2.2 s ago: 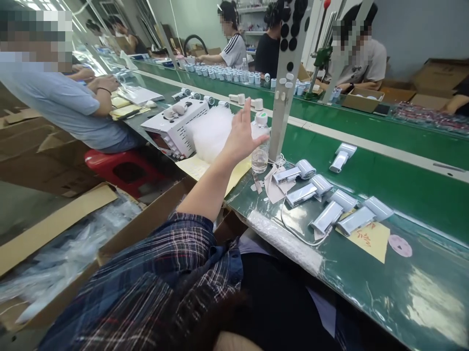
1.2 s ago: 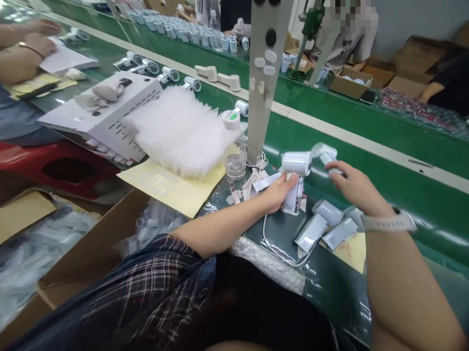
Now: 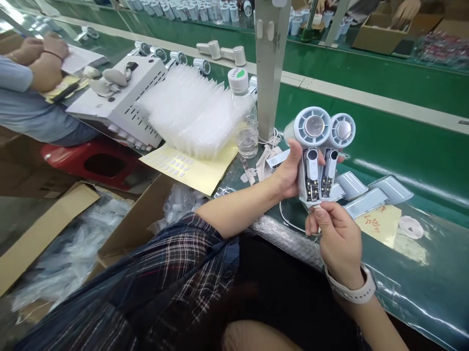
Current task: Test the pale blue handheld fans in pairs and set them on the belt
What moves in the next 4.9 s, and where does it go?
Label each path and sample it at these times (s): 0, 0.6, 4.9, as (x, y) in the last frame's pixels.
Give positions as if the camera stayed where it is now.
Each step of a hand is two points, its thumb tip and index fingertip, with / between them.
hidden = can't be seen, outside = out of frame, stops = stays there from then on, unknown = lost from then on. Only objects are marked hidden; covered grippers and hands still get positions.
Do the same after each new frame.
pale blue handheld fan: (311, 151) (302, 153) (245, 175)
pale blue handheld fan: (335, 149) (334, 148) (265, 169)
white charging cable: (289, 223) (288, 224) (302, 229)
left hand: (297, 124)/(321, 163) (278, 126)/(313, 170) (221, 159)/(265, 191)
right hand: (312, 202)/(309, 211) (327, 204)/(319, 216) (275, 165)/(281, 177)

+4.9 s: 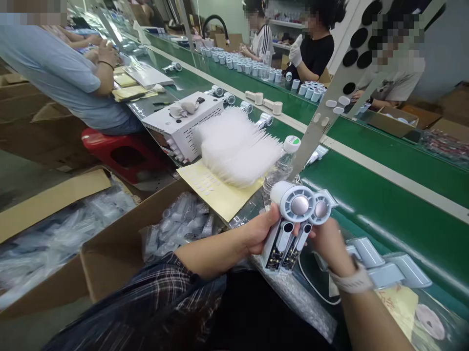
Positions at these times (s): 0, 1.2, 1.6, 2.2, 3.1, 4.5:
pale blue handheld fan: (287, 222) (295, 218) (396, 249) (362, 231) (346, 229) hidden
pale blue handheld fan: (308, 224) (322, 234) outside (407, 253) (406, 257) hidden
left hand: (270, 203)/(291, 237) (280, 202)/(297, 241) (390, 264)/(377, 246) (381, 264)/(357, 240) (360, 240)/(346, 234) unknown
right hand: (298, 210)/(300, 222) (345, 196)/(337, 194) (405, 308)/(407, 267) (390, 264)/(376, 255) (403, 266)/(377, 254) unknown

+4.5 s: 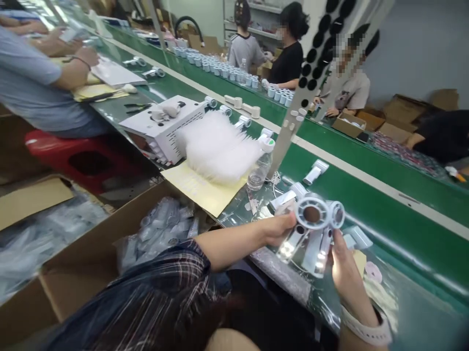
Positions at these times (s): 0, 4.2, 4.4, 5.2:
pale blue handheld fan: hidden (270, 222) (290, 229) (378, 258)
pale blue handheld fan: hidden (289, 224) (344, 245) (416, 300)

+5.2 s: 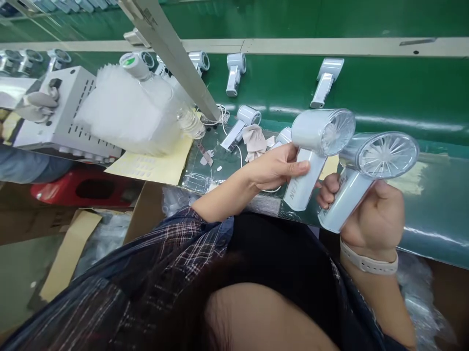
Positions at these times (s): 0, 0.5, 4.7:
pale blue handheld fan: (315, 151) (304, 144) hidden
pale blue handheld fan: (364, 175) (351, 155) hidden
left hand: (321, 167)/(335, 155) (296, 151)/(301, 138) (311, 104)/(312, 87)
right hand: (368, 173)/(343, 182) (356, 155)/(345, 140) (292, 216)/(286, 200)

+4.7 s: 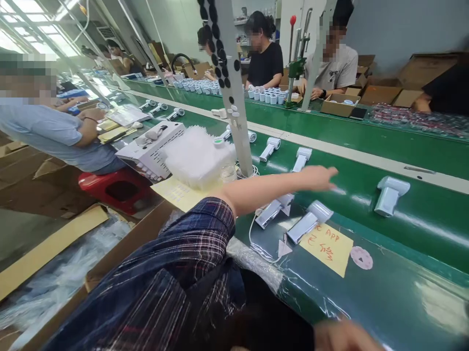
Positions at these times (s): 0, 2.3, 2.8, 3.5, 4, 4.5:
pale blue handheld fan: (301, 159) (242, 209) (237, 207) (193, 197) (219, 193) (228, 193)
pale blue handheld fan: (390, 195) (267, 212) (266, 209) (237, 200) (260, 196) (272, 191)
white charging cable: (256, 251) (256, 251) (256, 251) (267, 260) (270, 260) (241, 248)
left hand: (329, 191)/(331, 178) (245, 214)/(264, 212) (243, 192)/(262, 208) (193, 195)/(230, 209) (223, 176)/(247, 204) (237, 173)/(258, 201)

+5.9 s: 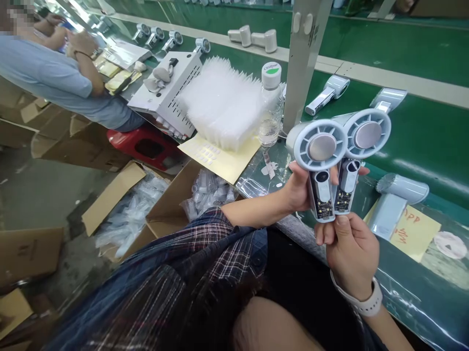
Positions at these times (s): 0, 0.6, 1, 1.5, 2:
pale blue handheld fan: (320, 166) (358, 192) (364, 199) (370, 202) (369, 204)
pale blue handheld fan: (357, 156) (409, 196) hidden hidden hidden
left hand: (281, 147)/(329, 181) (367, 185)/(361, 219) (372, 200)/(368, 229) (388, 213)/(360, 226) (386, 217)/(364, 225)
right hand: (338, 211)/(331, 231) (344, 214)/(379, 229) (352, 220)/(372, 233) (350, 221)/(370, 235) (347, 223)/(365, 232)

